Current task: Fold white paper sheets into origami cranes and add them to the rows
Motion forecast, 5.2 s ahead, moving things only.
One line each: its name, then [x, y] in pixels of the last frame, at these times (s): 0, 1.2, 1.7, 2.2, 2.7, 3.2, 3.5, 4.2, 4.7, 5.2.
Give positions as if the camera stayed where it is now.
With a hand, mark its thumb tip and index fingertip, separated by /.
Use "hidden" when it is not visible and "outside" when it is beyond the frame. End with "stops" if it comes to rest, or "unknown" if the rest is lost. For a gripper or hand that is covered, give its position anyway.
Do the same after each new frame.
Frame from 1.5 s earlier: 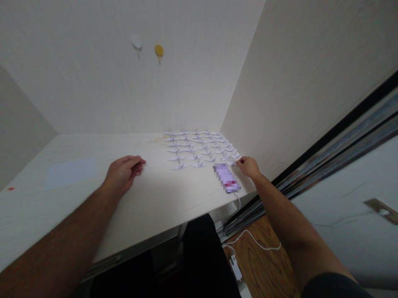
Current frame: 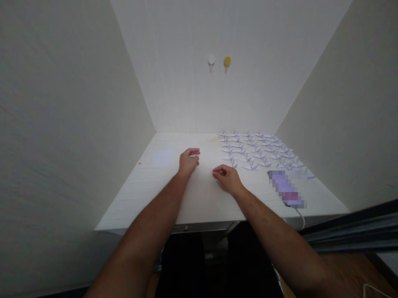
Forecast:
white paper sheet: [162, 157] [182, 154] [200, 153] [200, 155] [202, 152] [202, 155] [204, 155] [208, 156] stops
left hand: [199, 159]/[199, 151] [184, 158]/[181, 154] [197, 149]/[199, 149] [190, 145]/[198, 149] [196, 153]/[192, 150] [195, 151]/[192, 150] [196, 152]/[193, 151] [206, 157]/[202, 155] stops
right hand: [213, 173]/[213, 173] [215, 171]/[215, 174] [214, 168]/[215, 169] [208, 152]/[210, 158] [209, 151]/[211, 155] [212, 153]/[213, 157] [214, 151]/[212, 153] [209, 153]/[209, 153] [206, 157]/[209, 154] [205, 158]/[208, 155]

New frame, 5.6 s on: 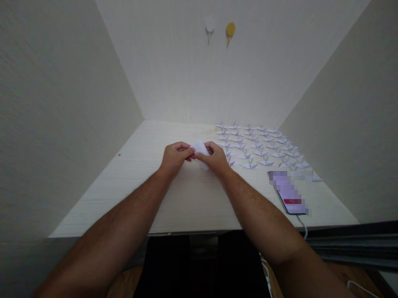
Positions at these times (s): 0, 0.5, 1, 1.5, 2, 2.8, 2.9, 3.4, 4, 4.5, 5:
white paper sheet: [200, 149] [200, 155] [200, 156] [199, 155] [200, 159] [199, 160] [198, 160] [194, 155] [188, 152] [190, 151] [193, 160]
left hand: [196, 149]/[192, 151] [196, 150]/[193, 151] [196, 150]/[193, 152] [194, 149]/[191, 151] [195, 152]/[191, 153] [195, 152]/[191, 154] [193, 150]/[189, 153] [188, 148]/[183, 151] [182, 145]/[179, 148] [185, 146]/[181, 148] [191, 149]/[193, 146]
right hand: [196, 153]/[200, 149] [200, 150]/[201, 151] [200, 150]/[202, 150] [200, 150]/[202, 151] [199, 150]/[201, 153] [200, 148]/[202, 157] [199, 149]/[201, 159] [197, 154]/[201, 163] [197, 157]/[199, 167] [196, 155]/[198, 164] [197, 158]/[202, 166]

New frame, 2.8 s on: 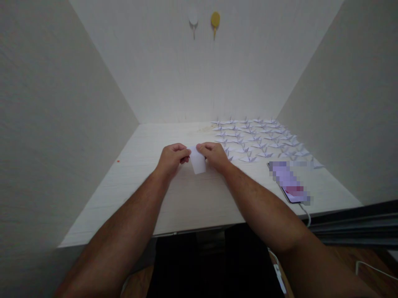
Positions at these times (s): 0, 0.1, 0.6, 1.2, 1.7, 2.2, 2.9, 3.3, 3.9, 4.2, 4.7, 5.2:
white paper sheet: [197, 159] [196, 158] [192, 154] [185, 152] [187, 150] [191, 159] [191, 161] [189, 159] [181, 152] [186, 163] [185, 160] [191, 158]
left hand: [191, 151]/[188, 154] [189, 149]/[186, 152] [184, 148]/[180, 151] [179, 145]/[176, 148] [181, 146]/[177, 148] [188, 148]/[189, 145] [191, 151]/[190, 153] [187, 147]/[187, 151] [180, 144]/[180, 145] [188, 150]/[190, 150] stops
right hand: [196, 146]/[199, 155] [195, 148]/[199, 158] [194, 152]/[199, 162] [194, 156]/[198, 165] [193, 154]/[196, 163] [195, 157]/[200, 164] [191, 156]/[197, 166] [191, 154]/[198, 167] [197, 151]/[194, 153] [192, 161]/[191, 157] [191, 164]/[193, 163] [195, 154]/[198, 154]

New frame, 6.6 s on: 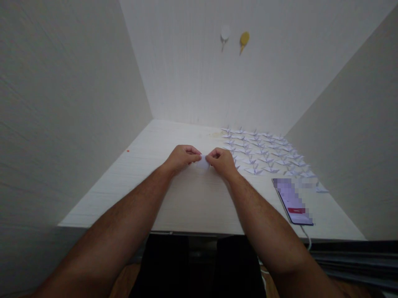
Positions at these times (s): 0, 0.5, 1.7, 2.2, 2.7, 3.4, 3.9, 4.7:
left hand: [202, 159]/[200, 157] [202, 158]/[200, 157] [202, 152]/[198, 152] [202, 151]/[198, 151] [201, 151]/[198, 151] [201, 151]/[201, 147] [203, 153]/[200, 153] [197, 148]/[201, 149]
right hand: [208, 158]/[209, 160] [208, 157]/[209, 160] [205, 153]/[207, 157] [208, 151]/[206, 156] [207, 151]/[206, 156] [207, 155]/[206, 162] [202, 158]/[203, 166] [205, 157]/[206, 165]

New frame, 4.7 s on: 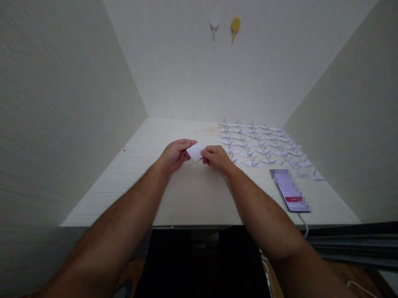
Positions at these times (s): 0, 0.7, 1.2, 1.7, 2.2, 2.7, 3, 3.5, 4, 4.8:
left hand: [193, 144]/[196, 144] [193, 146]/[195, 141] [194, 149]/[198, 144] [196, 151]/[198, 149] [198, 151]/[198, 152] [199, 150]/[197, 149] [199, 150]/[197, 149] [200, 151]/[197, 151] [197, 151]/[194, 152] [195, 152]/[193, 152]
right hand: [201, 152]/[202, 160] [197, 152]/[200, 148] [201, 150]/[199, 147] [206, 148]/[203, 151] [206, 149]/[205, 154] [205, 147]/[204, 153] [204, 147]/[203, 152] [203, 149]/[204, 154] [203, 150]/[198, 151] [203, 155]/[197, 152]

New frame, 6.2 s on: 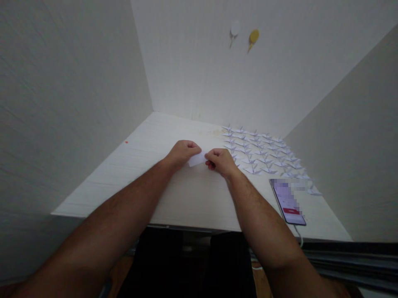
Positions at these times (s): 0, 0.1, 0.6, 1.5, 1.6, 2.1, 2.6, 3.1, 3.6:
right hand: [205, 156]/[207, 160] [205, 156]/[207, 160] [205, 155]/[207, 159] [205, 155]/[206, 161] [205, 156]/[205, 161] [204, 154]/[207, 163] [204, 155]/[207, 165] [204, 155]/[204, 165] [204, 153]/[209, 169]

